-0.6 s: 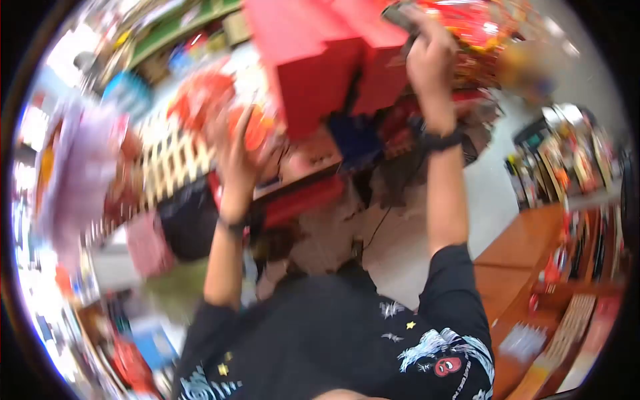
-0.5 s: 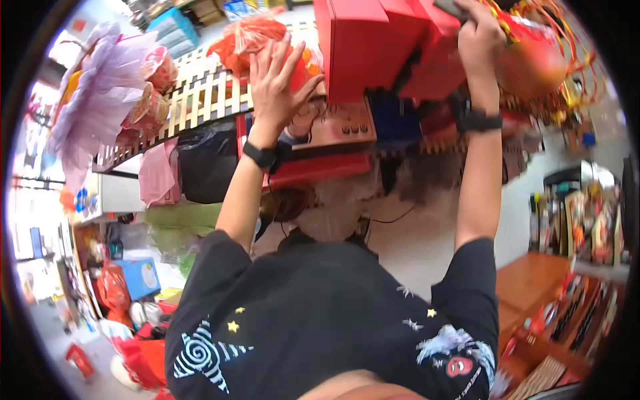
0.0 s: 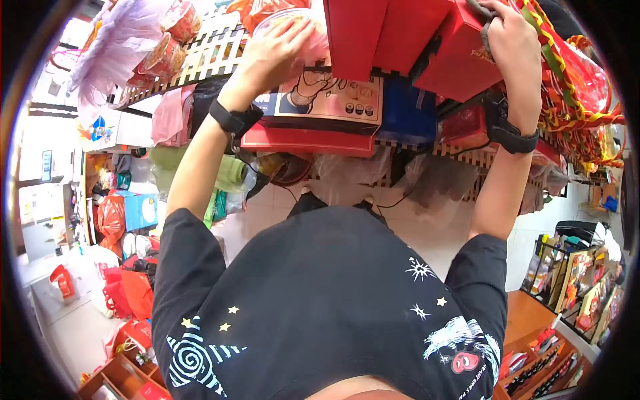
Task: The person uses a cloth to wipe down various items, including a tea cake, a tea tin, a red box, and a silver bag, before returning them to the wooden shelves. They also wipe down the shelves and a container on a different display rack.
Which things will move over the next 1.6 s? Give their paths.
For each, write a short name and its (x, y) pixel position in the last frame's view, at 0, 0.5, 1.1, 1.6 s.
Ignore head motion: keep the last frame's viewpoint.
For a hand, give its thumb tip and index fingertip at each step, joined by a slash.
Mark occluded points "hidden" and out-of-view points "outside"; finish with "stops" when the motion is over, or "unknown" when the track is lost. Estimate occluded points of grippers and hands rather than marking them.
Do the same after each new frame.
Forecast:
dark gray cloth: (482, 14) (488, 17) (286, 94) hidden
round red container with clear lid: (292, 36) (282, 33) (310, 32) hidden
left hand: (299, 56)/(314, 24) (310, 38)/(319, 9) outside (274, 5)/outside
right hand: (500, 16)/(486, 2) (511, 29)/(499, 10) (302, 54)/(313, 66) (285, 14)/(299, 1)

